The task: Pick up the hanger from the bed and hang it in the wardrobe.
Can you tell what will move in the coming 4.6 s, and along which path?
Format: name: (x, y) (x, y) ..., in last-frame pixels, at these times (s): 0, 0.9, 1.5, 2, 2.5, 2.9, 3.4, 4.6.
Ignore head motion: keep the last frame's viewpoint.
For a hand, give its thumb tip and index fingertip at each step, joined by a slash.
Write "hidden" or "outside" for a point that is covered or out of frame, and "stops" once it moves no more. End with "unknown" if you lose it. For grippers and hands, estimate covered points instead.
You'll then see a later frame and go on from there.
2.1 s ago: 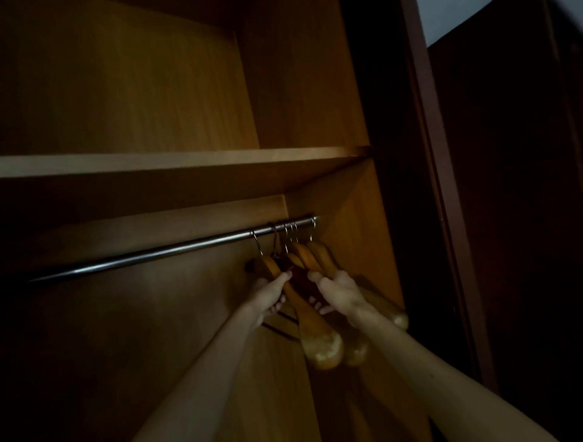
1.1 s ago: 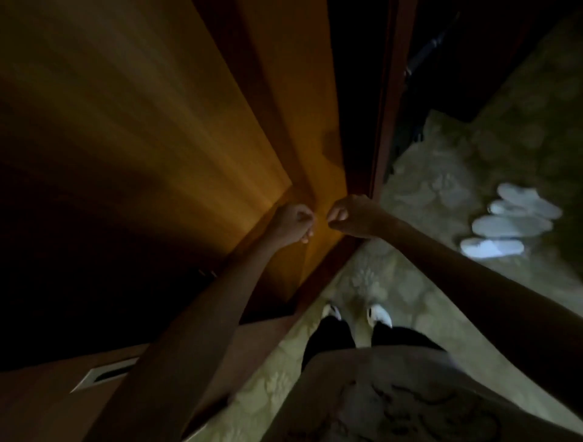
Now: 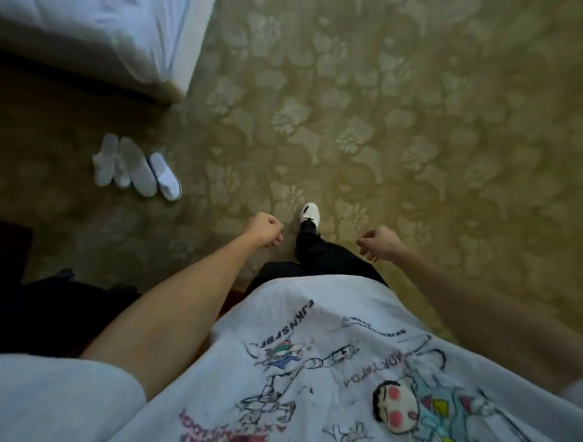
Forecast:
left hand: (280, 226)/(283, 233) (275, 65)/(278, 71) outside outside outside outside outside outside
right hand: (361, 241)/(361, 248) outside/(368, 8) outside outside outside outside outside outside

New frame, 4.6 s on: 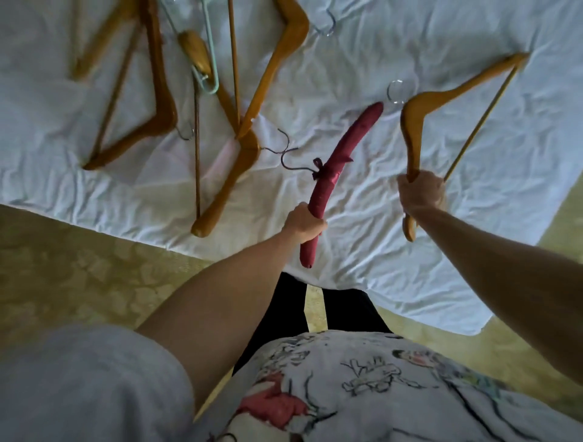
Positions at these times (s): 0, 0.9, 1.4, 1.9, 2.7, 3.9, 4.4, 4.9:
red padded hanger: (332, 171) (341, 212) (137, 346) outside outside outside outside outside
slim wooden hanger: (421, 109) (405, 191) (182, 298) outside outside outside outside hidden
left hand: (322, 225)/(318, 220) (372, 252)/(366, 261) (156, 388)/(187, 363) outside outside outside outside outside
right hand: (402, 177)/(406, 183) (392, 255)/(407, 283) (157, 430)/(208, 399) outside outside outside outside unknown

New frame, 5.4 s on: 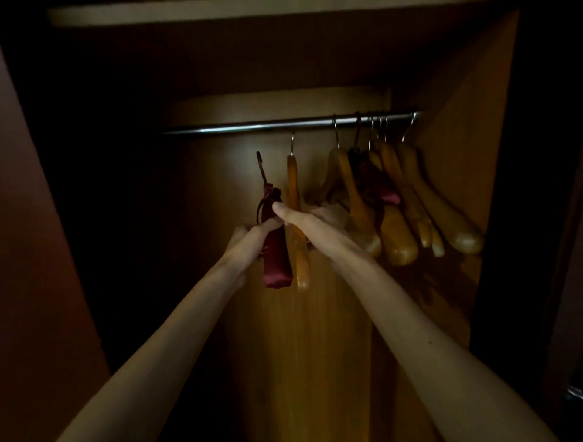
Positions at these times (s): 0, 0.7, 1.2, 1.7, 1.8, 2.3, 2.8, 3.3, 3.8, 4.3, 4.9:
red padded hanger: (274, 232) (290, 177) (307, 181) (306, 182) (312, 182) (313, 177) hidden hidden hidden hidden hidden
slim wooden hanger: (295, 202) (310, 167) (324, 170) (327, 170) (329, 169) (326, 163) hidden hidden hidden hidden hidden
left hand: (286, 214)/(279, 231) (303, 153)/(295, 163) (318, 159)/(310, 166) (317, 161)/(311, 171) (323, 163)/(316, 172) (309, 165)/(312, 188) (326, 366)/(332, 369) outside outside unknown
right hand: (277, 205)/(283, 228) (293, 157)/(293, 178) (307, 163)/(309, 175) (310, 160)/(314, 179) (316, 164)/(316, 183) (317, 173)/(332, 168) (357, 373)/(350, 358) outside outside unknown

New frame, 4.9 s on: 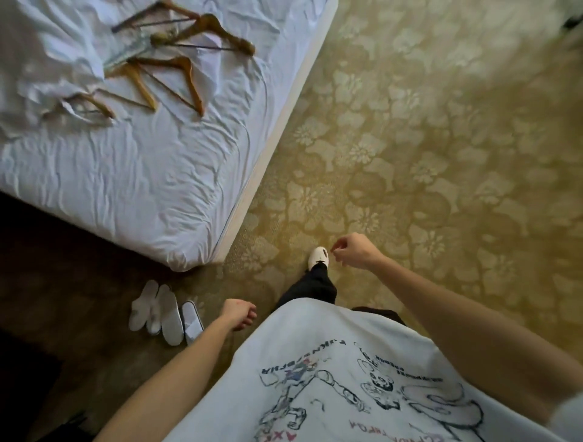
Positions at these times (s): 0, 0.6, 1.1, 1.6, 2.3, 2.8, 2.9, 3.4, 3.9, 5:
wide wooden hanger: (208, 26) (208, 26) (208, 26) (208, 26) (208, 26) (209, 25) (213, 33) (218, 33) outside outside
slim wooden hanger: (162, 7) (162, 7) (162, 7) (162, 7) (162, 7) (162, 7) (162, 7) outside outside outside
left hand: (251, 309)/(255, 315) (330, 103)/(333, 107) (293, 46)/(297, 49) outside outside (213, 7)/(215, 18) (217, 17)/(218, 29) (225, 21)/(229, 30) outside outside
right hand: (338, 251)/(334, 255) (426, 127)/(424, 134) outside outside outside outside (184, 0)/(187, 4) outside outside outside

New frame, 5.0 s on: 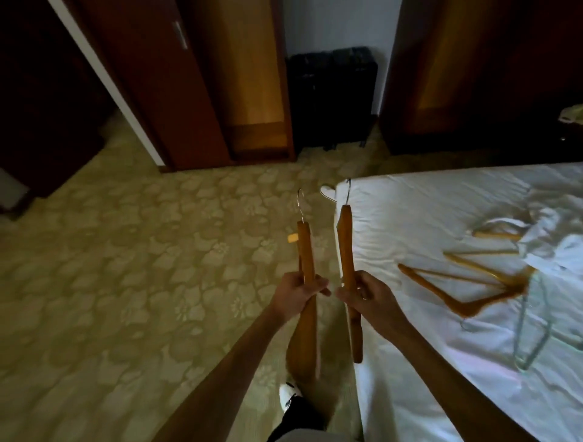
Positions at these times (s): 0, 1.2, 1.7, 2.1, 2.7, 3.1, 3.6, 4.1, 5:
wide wooden hanger: (307, 273) (180, 108) (178, 69) (179, 35) outside outside outside outside outside
slim wooden hanger: (348, 269) (196, 94) (191, 60) (193, 26) outside outside outside outside outside
left hand: (324, 280)/(327, 291) (186, 101)/(188, 109) (183, 61)/(185, 69) (184, 26)/(184, 37) outside outside outside outside outside
right hand: (335, 288)/(341, 285) (184, 99)/(193, 105) (182, 63)/(188, 65) (184, 26)/(189, 31) outside outside outside outside outside

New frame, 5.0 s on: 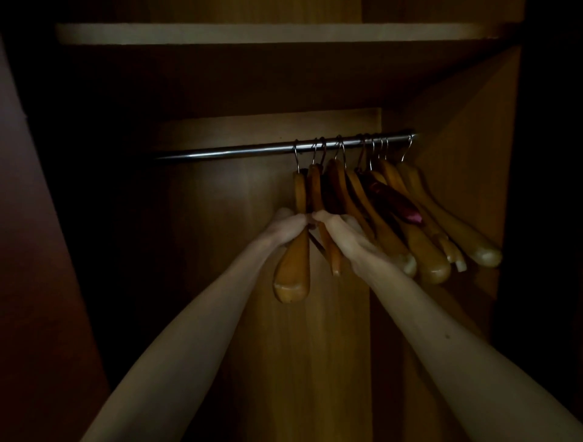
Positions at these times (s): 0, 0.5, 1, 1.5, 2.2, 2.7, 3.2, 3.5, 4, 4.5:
wide wooden hanger: (298, 235) (314, 235) hidden hidden hidden hidden hidden hidden hidden hidden
slim wooden hanger: (321, 214) (331, 222) hidden hidden hidden hidden hidden hidden hidden hidden
left hand: (313, 218)/(315, 223) (285, 260)/(294, 265) outside outside unknown
right hand: (315, 211)/(318, 218) (339, 319)/(342, 308) outside outside unknown

